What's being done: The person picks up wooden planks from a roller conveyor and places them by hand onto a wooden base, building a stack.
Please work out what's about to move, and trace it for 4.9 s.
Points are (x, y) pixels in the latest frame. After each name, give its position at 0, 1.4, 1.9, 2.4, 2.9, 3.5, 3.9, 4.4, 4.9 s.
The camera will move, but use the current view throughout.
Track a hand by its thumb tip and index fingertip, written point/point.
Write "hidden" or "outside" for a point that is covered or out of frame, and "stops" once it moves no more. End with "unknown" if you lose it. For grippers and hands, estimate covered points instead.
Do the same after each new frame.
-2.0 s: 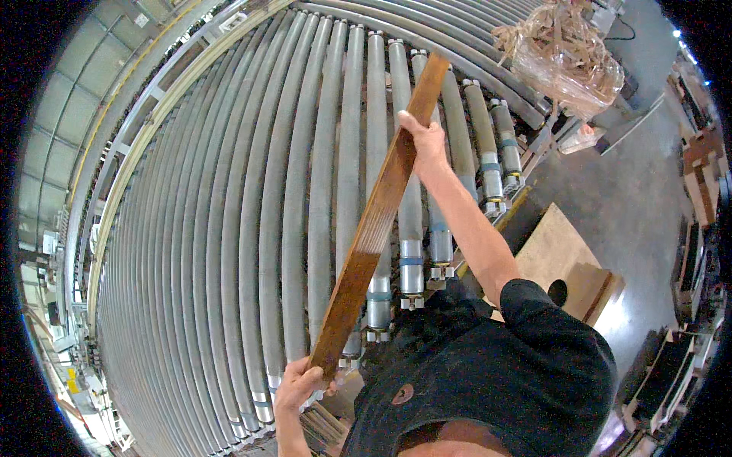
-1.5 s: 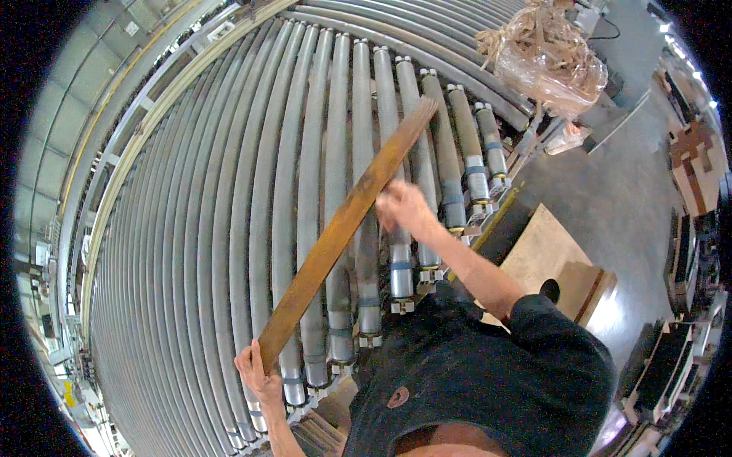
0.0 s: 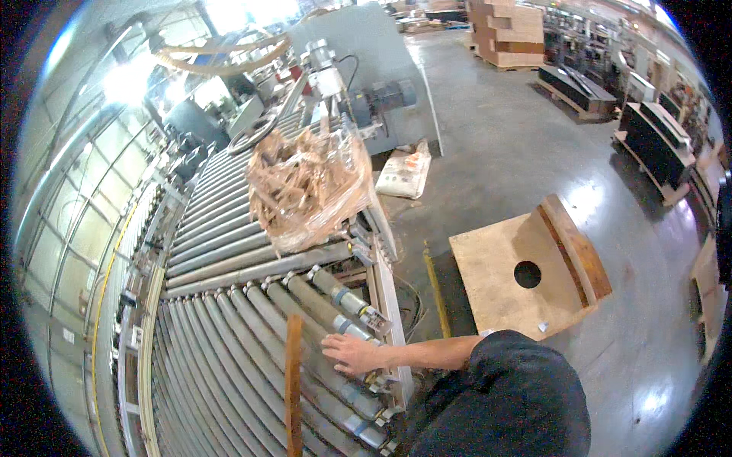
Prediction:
long brown wooden plank: (293, 406) (285, 426) (285, 428) (285, 428) (285, 428) (285, 428) (285, 428) (297, 435) (304, 439)
long brown wooden plank: hidden hidden (328, 255) (332, 297) (333, 338) (345, 416) (305, 417) (297, 445) (302, 452)
left hand: outside outside (335, 450)/(321, 446) (326, 351)/(311, 343) (361, 434)/(337, 424) outside outside outside outside
right hand: (337, 367)/(324, 350) (341, 335)/(331, 324) (337, 266)/(345, 257) (336, 326)/(338, 320) (333, 321)/(332, 321) (310, 289)/(311, 291) (292, 283)/(289, 296) (278, 308)/(275, 310) (275, 302)/(274, 304)

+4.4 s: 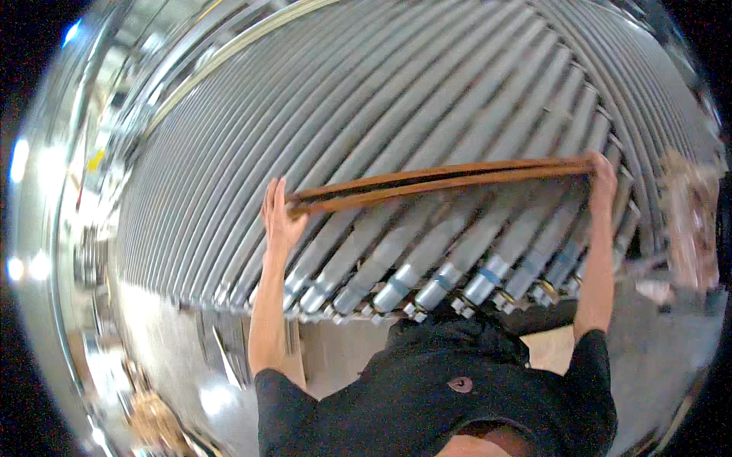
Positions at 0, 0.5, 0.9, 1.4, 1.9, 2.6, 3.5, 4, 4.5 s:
long brown wooden plank: (440, 171) (434, 179) (436, 176) (448, 160) (458, 155) (445, 151) (442, 154) (475, 164) (470, 161)
long brown wooden plank: (443, 185) (436, 188) (438, 184) (450, 169) (459, 163) (446, 160) (444, 163) (473, 172) (468, 168)
long brown wooden plank: hidden hidden hidden hidden hidden hidden (647, 210) (642, 221) (608, 245)
left hand: (307, 213)/(289, 179) (310, 214)/(296, 196) (301, 217)/(290, 200) (392, 191)/(382, 169) (397, 186)/(382, 171) (395, 185)/(381, 171) (390, 185)/(381, 165) (471, 203)/(473, 170) (530, 275)/(556, 242)
right hand: (599, 158)/(591, 151) (603, 153)/(595, 147) (590, 149)/(582, 145) (583, 143)/(575, 144) (585, 175)/(590, 169) (621, 269)/(623, 264) (625, 256)/(624, 254) (631, 215)/(642, 231) (541, 258)/(537, 252)

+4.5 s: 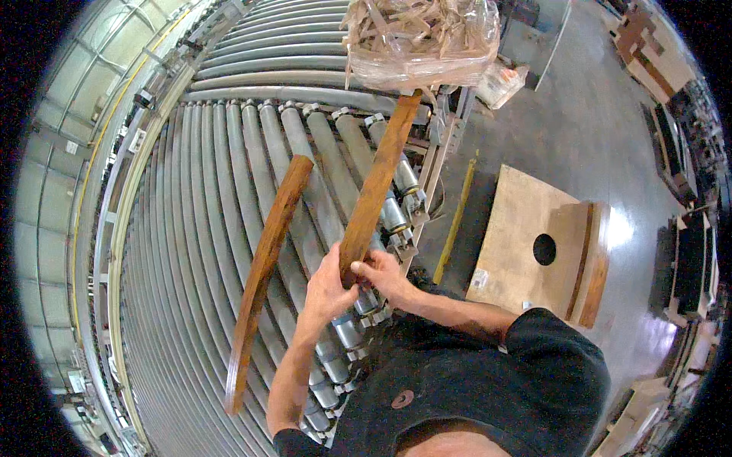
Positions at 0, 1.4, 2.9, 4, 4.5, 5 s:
long brown wooden plank: (376, 186) (278, 282) (276, 288) (274, 278) (275, 273) (276, 270)
left hand: (359, 285)/(346, 243) (258, 410)/(250, 408) (255, 399)/(220, 395) (261, 344)/(235, 338) stops
right hand: (356, 262)/(356, 257) (321, 140)/(323, 140) (305, 148)/(302, 151) (367, 168)/(366, 158) (391, 177)/(392, 165) (422, 163)/(420, 157)

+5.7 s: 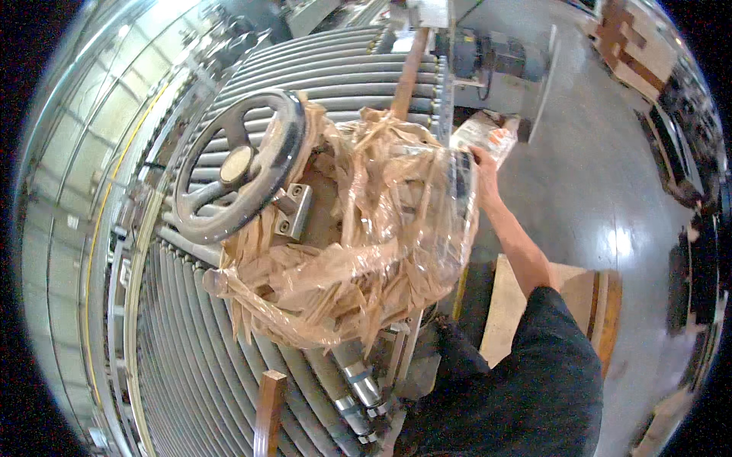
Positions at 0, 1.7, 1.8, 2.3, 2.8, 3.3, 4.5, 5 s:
long brown wooden plank: (263, 434) (264, 428) (264, 428) (264, 428) (264, 428) (274, 431) (281, 424) outside
long brown wooden plank: (269, 434) (270, 429) (270, 429) (270, 429) (270, 429) (279, 432) (286, 425) outside
long brown wooden plank: (274, 435) (276, 430) (276, 430) (276, 430) (276, 430) (284, 433) (291, 426) outside
long brown wooden plank: (408, 74) (369, 380) (371, 391) (357, 437) (322, 443) (293, 432) (286, 444) outside
left hand: outside outside/(351, 453) outside outside outside outside outside outside
right hand: (466, 160)/(464, 153) (364, 380)/(363, 365) (364, 378)/(363, 366) (384, 360)/(380, 337) (338, 360)/(340, 356) (287, 351)/(283, 338) (293, 437)/(265, 420) outside

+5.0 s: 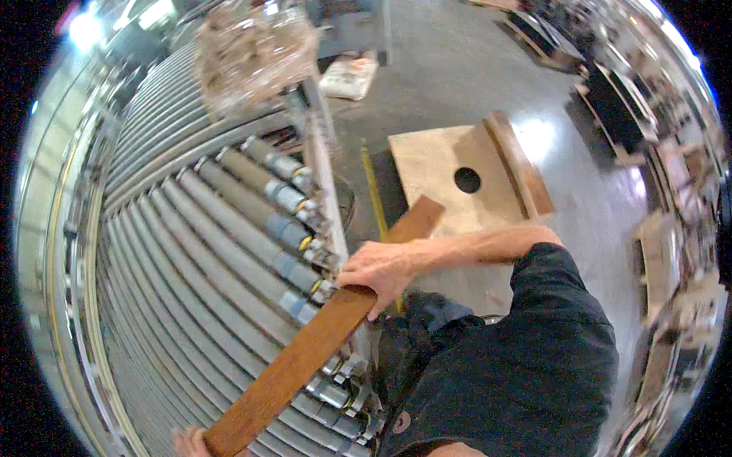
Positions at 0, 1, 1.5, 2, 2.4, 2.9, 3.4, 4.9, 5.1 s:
long brown wooden plank: (328, 329) (538, 208) (532, 175) (513, 175) (508, 171) (509, 182) (514, 182) (513, 168) (513, 168)
left hand: (230, 441)/(204, 425) (560, 229)/(546, 228) (543, 176)/(534, 182) (517, 175)/(510, 178) (508, 165)/(500, 173) (502, 167)/(491, 174) (504, 168)/(502, 173) (501, 241)/(496, 245) (463, 263)/(455, 266)
right hand: (374, 315)/(348, 284) (567, 271)/(559, 260) (556, 261)/(552, 258) (536, 244)/(532, 250) (524, 226)/(521, 231) (525, 222)/(521, 228) (527, 222)/(526, 223) (547, 261)/(545, 262) (545, 261)/(541, 262)

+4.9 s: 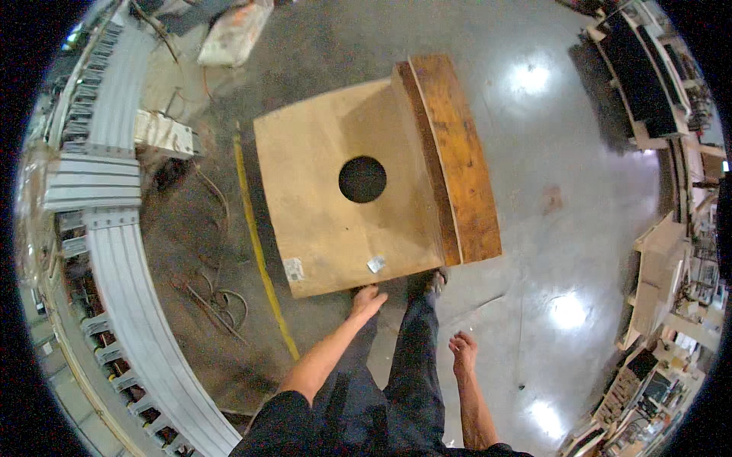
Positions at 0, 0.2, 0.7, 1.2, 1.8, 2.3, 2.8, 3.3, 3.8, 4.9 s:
long brown wooden plank: hidden hidden hidden hidden (50, 335) (64, 337) (74, 378) (104, 427) hidden (96, 410)
long brown wooden plank: hidden hidden hidden hidden hidden hidden hidden hidden (43, 323) (68, 264)
left hand: (385, 296)/(379, 296) (310, 333)/(307, 328) (247, 431)/(249, 423) (160, 453)/(152, 441) (157, 449)/(153, 441) (135, 431)/(131, 423) (112, 391)/(115, 381) outside/(173, 456) outside (160, 443)/(156, 440)
right hand: (456, 338)/(458, 331) (438, 353)/(439, 344) (320, 393)/(319, 382) (232, 399)/(232, 388) (75, 320)/(76, 301) (75, 304)/(80, 291) (124, 397)/(134, 388) (99, 369)/(103, 360) (69, 342)/(78, 335) (65, 284)/(67, 259)

